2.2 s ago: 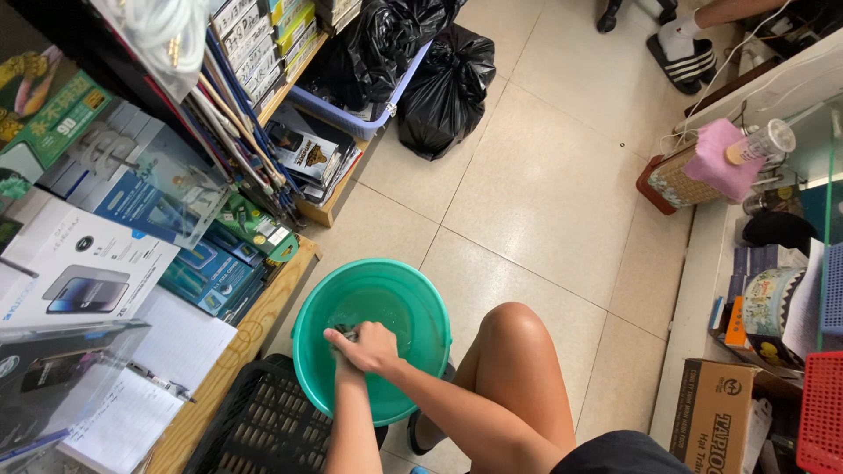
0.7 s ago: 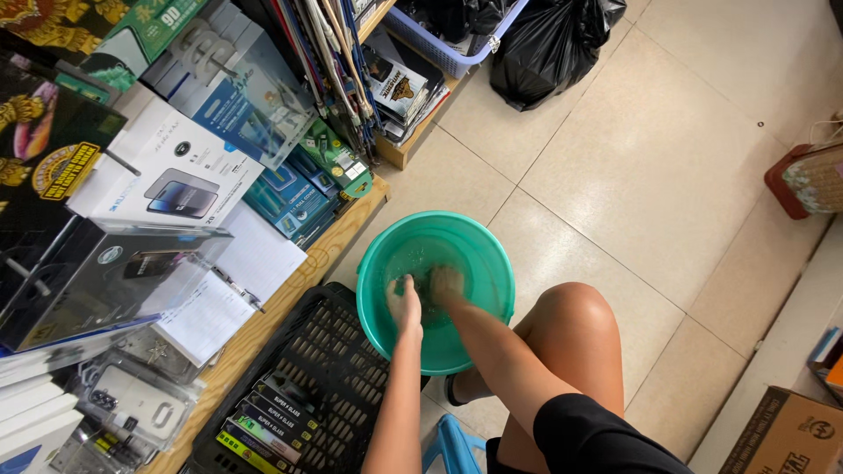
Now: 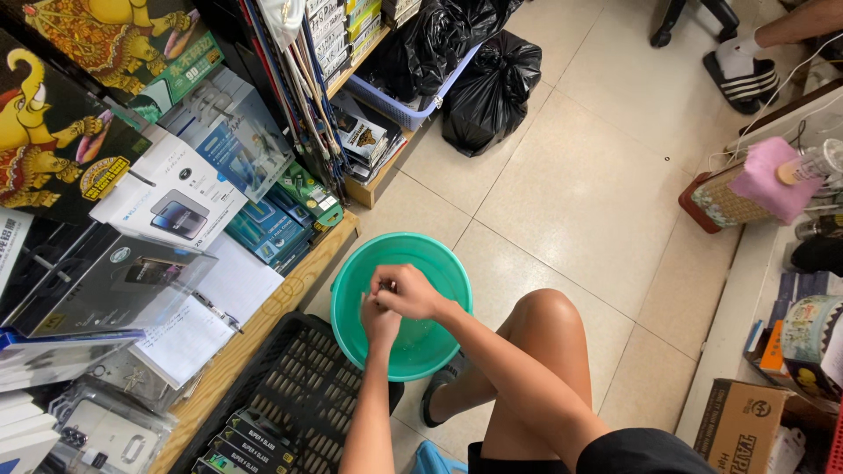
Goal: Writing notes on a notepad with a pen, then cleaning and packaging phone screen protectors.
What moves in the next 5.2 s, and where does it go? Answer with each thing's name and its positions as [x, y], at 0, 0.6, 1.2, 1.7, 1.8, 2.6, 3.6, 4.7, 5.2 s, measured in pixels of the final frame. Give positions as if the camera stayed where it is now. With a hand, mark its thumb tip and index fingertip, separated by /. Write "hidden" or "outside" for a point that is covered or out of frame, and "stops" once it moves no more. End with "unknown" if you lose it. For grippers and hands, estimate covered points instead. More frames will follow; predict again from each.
gray cleaning cloth: [386, 288] [373, 299] [384, 309] [394, 314] [392, 315] [389, 316] [400, 323] [394, 310] [386, 290]
left hand: [401, 295]/[398, 295] [382, 299]/[370, 290] [362, 291]/[368, 299] [366, 270]/[392, 276] [368, 268]/[401, 285] [352, 298]/[375, 294] [397, 315]/[407, 304] [416, 320]/[412, 316] [379, 288]/[383, 286]
right hand: [382, 294]/[377, 294] [402, 291]/[399, 282] [395, 308]/[386, 293] [394, 308]/[393, 301] [389, 322]/[386, 320] [395, 315]/[395, 319] [397, 353]/[409, 339] [393, 297]/[396, 296] [379, 327]/[387, 307]

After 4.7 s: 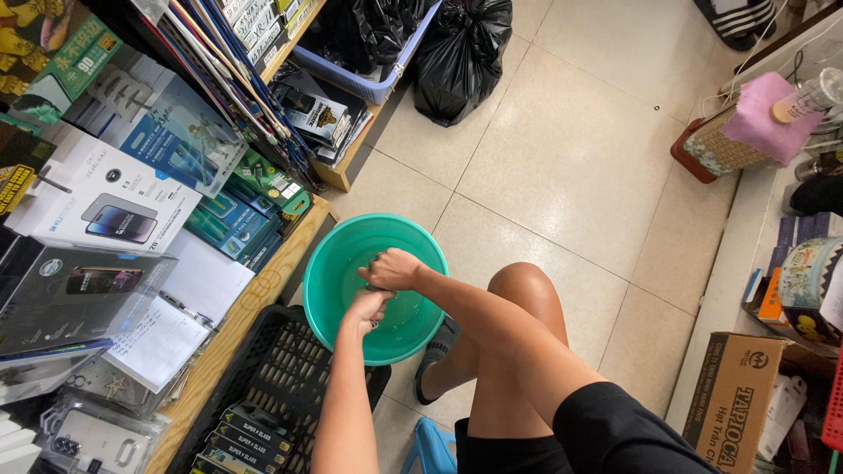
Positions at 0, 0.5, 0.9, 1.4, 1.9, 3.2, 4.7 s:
gray cleaning cloth: [373, 288] [362, 269] [366, 271] [370, 278] [369, 285] [375, 291] [299, 283]
left hand: [397, 297]/[391, 294] [353, 268]/[359, 266] [360, 276]/[358, 264] [362, 291]/[371, 271] [363, 281]/[364, 282] [395, 332]/[363, 308] [363, 310]/[351, 288]
right hand: [370, 276]/[373, 274] [357, 307]/[367, 286] [352, 282]/[362, 289] [361, 304]/[372, 299] [365, 310]/[382, 302] [387, 316]/[389, 283] [323, 307]/[321, 287]

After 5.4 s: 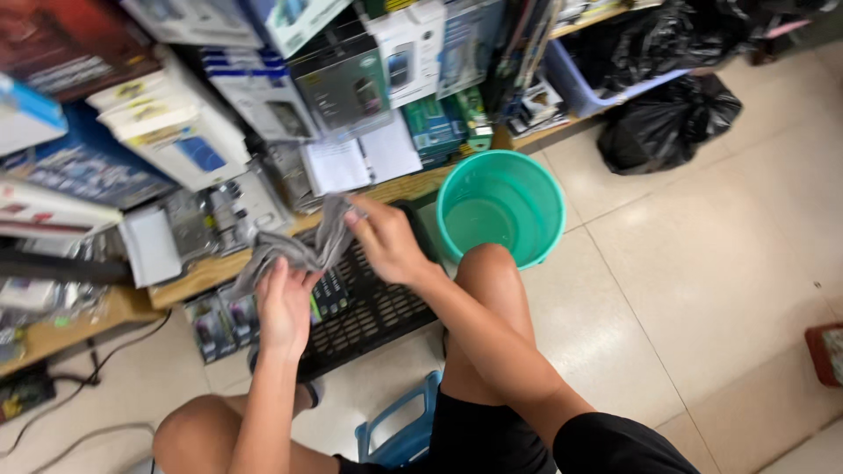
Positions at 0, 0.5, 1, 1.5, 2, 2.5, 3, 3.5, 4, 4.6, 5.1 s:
gray cleaning cloth: [303, 248] [286, 261] [320, 234] [314, 249] [311, 256] [310, 266] [310, 257] [276, 232] [279, 233] [328, 228] [304, 228]
left hand: [285, 263]/[300, 263] [262, 264]/[261, 245] [310, 242]/[307, 238] [285, 252]/[309, 238] [266, 259]/[288, 244] [282, 261]/[278, 235] [202, 250]/[242, 223] [194, 261]/[208, 227] [233, 268]/[209, 229] [235, 241]/[260, 235] [188, 242]/[216, 260]
right hand: [351, 219]/[339, 212] [360, 229]/[335, 230] [356, 246]/[348, 231] [341, 242]/[359, 260] [349, 224]/[359, 248] [340, 306]/[357, 277] [434, 233]/[360, 232] [401, 218]/[378, 175] [366, 215]/[370, 183] [413, 191]/[420, 163] [412, 187]/[412, 169]

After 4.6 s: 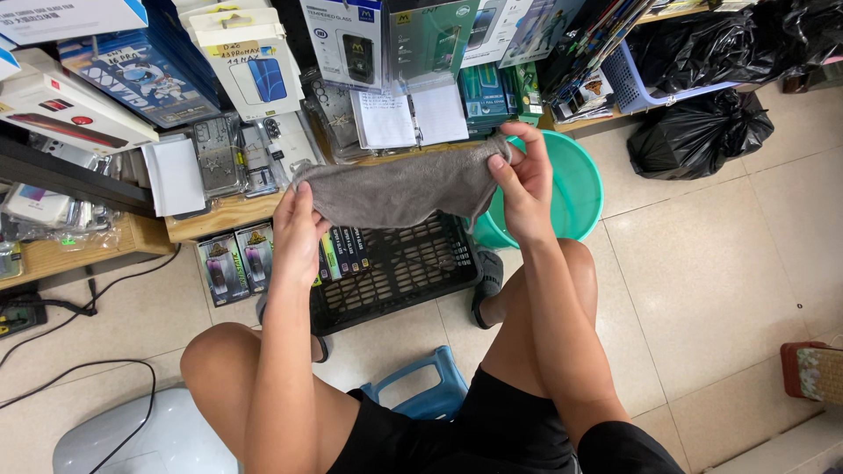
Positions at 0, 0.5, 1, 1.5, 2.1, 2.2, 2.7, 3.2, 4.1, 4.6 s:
gray cleaning cloth: [402, 187] [379, 183] [383, 179] [382, 176] [363, 185] [359, 189] [392, 178] [394, 181] [396, 183] [407, 188]
left hand: [304, 187]/[325, 184] [258, 181]/[283, 204] [276, 185]/[281, 191] [266, 184]/[261, 172] [256, 195]/[253, 190] [250, 193]/[249, 184] [283, 187]/[276, 178] [281, 186]/[273, 189] [284, 180]/[277, 168] [399, 200]/[397, 190]
right hand: [497, 160]/[509, 133] [493, 157]/[496, 138] [496, 150]/[501, 141] [495, 161]/[510, 138] [488, 165]/[494, 161] [493, 164]/[499, 162] [516, 154]/[530, 132] [510, 155]/[520, 138] [503, 151]/[511, 137] [404, 204]/[409, 193]

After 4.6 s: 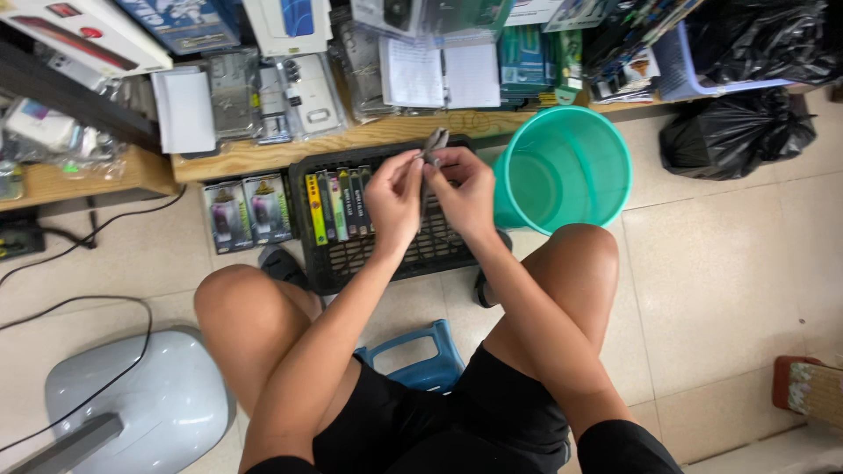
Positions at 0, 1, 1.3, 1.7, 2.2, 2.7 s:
gray cleaning cloth: [433, 149] [396, 165] [416, 174] [396, 167] [401, 166] [450, 142]
left hand: [424, 161]/[423, 150] [338, 138]/[340, 127] [357, 138]/[353, 127] [360, 134]/[352, 123] [372, 135]/[362, 123] [475, 182]/[474, 160]
right hand: [428, 166]/[435, 154] [451, 196]/[443, 180] [462, 170]/[458, 143] [446, 187]/[451, 166] [460, 167]/[464, 160] [487, 159]/[440, 173]

